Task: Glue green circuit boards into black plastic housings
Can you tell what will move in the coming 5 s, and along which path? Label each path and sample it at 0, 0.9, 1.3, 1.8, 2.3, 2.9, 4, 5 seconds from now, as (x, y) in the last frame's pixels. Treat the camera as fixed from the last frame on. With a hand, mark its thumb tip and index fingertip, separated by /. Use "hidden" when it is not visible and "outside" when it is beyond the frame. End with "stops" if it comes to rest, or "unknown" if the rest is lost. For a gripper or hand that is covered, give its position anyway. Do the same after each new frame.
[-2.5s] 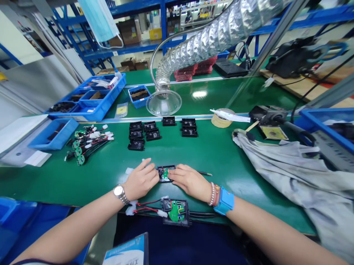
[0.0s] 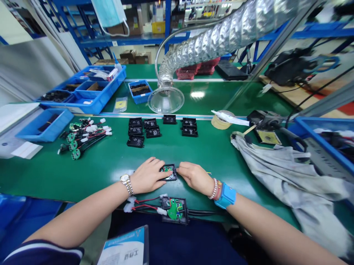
black housing fitted with green board: (169, 172) (173, 190) stops
black plastic housing: (190, 132) (175, 149) (168, 166) (171, 168) stops
round green circuit board with wires: hidden hidden hidden (75, 152) (52, 135) (44, 153) (156, 134) (171, 159)
left hand: (166, 180)/(171, 172) (158, 189)/(165, 178) (108, 136)/(111, 132) (73, 147)/(66, 151) (56, 136)/(52, 137) (63, 142)/(62, 142) (149, 143)/(149, 140) (165, 161)/(159, 167)
right hand: (179, 170)/(177, 174) (182, 152)/(175, 154) (179, 171)/(172, 169) (187, 173)/(182, 167) (183, 174)/(179, 168) (181, 173)/(178, 168) (173, 137)/(168, 140) (241, 110)/(234, 120)

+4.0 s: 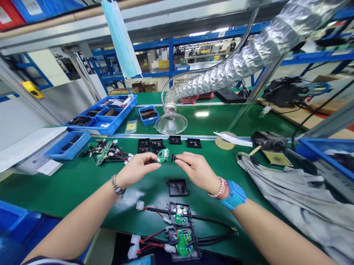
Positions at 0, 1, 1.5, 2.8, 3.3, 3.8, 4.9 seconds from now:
round green circuit board with wires: (163, 155) (177, 180) stops
white glue tube: (233, 139) (232, 138) (232, 156) (209, 183) (207, 186) (200, 185) (230, 139)
left hand: (157, 163)/(157, 160) (171, 182)/(166, 188) (170, 180)/(166, 188) (169, 182)/(169, 188) (169, 182)/(169, 189) (170, 183)/(170, 189) (169, 182)/(171, 180)
right hand: (178, 158)/(174, 160) (241, 133)/(236, 142) (228, 147)/(228, 164) (198, 178)/(190, 178) (195, 181)/(193, 186) (190, 180)/(188, 187) (226, 136)/(225, 141)

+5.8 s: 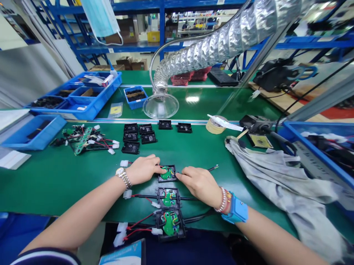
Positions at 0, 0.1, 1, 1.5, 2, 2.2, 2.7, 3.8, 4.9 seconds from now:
left hand: (155, 167)/(165, 171) (155, 168)/(165, 172) (161, 184)/(164, 175) (161, 183)/(165, 175) (161, 183)/(165, 174) (161, 183)/(166, 174) (160, 182)/(165, 175) (154, 172)/(153, 174) (154, 173)/(154, 176)
right hand: (180, 176)/(177, 175) (180, 177)/(177, 176) (180, 174)/(178, 177) (181, 178)/(180, 181) (181, 174)/(179, 180) (180, 175)/(175, 175) (173, 183)/(167, 178) (172, 179)/(164, 175) (167, 181)/(163, 174)

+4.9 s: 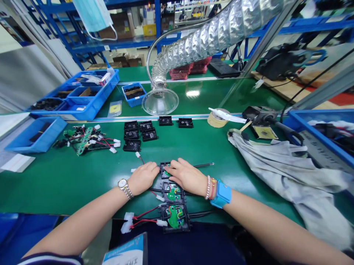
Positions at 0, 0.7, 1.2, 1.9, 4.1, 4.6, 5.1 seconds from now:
black plastic housing: (168, 170) (170, 168) (171, 168) (174, 192) outside outside hidden
round green circuit board with wires: (166, 172) (171, 168) (171, 168) (174, 193) outside outside hidden
left hand: (156, 169)/(157, 172) (164, 176)/(170, 170) (165, 176)/(173, 169) (153, 217)/(162, 192) outside outside outside/(11, 155)
right hand: (170, 177)/(166, 170) (182, 167)/(179, 166) (182, 167)/(180, 170) (194, 194)/(187, 188) unknown

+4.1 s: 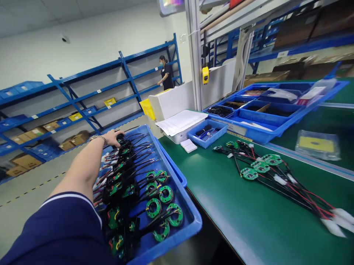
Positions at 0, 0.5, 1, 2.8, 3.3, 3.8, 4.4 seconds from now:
left hand: (121, 146)/(124, 133) (125, 147)/(128, 136) (273, 203)/(250, 164) (121, 148)/(119, 141) (124, 146)/(121, 138) (281, 201)/(290, 177) outside

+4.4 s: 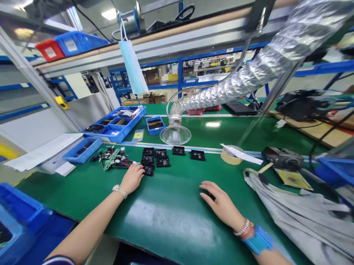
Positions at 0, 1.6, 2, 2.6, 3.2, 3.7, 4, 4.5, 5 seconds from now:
black plastic housing: (148, 170) (174, 211) (174, 211) (174, 211) (173, 211) (179, 210) stops
bunch of wired green circuit boards: (113, 158) (100, 142) (112, 155) (129, 194) (131, 195) (117, 186) (101, 161) (112, 169) (112, 169)
round green circuit board with wires: hidden hidden hidden hidden hidden hidden hidden (111, 156) (106, 144)
left hand: (143, 173)/(147, 171) (101, 141)/(88, 137) (103, 158)/(108, 142) (126, 157)/(123, 157) (129, 182)/(133, 178) (121, 176)/(123, 173) (96, 147)/(98, 144) (117, 158)/(115, 159) (105, 145)/(115, 144)
right hand: (202, 191)/(198, 189) (195, 193)/(195, 188) (195, 194)/(195, 189) (195, 194)/(195, 189) (178, 215)/(177, 193) (179, 216)/(173, 200) (178, 217)/(172, 201) (177, 217)/(172, 202) (172, 210)/(169, 192)

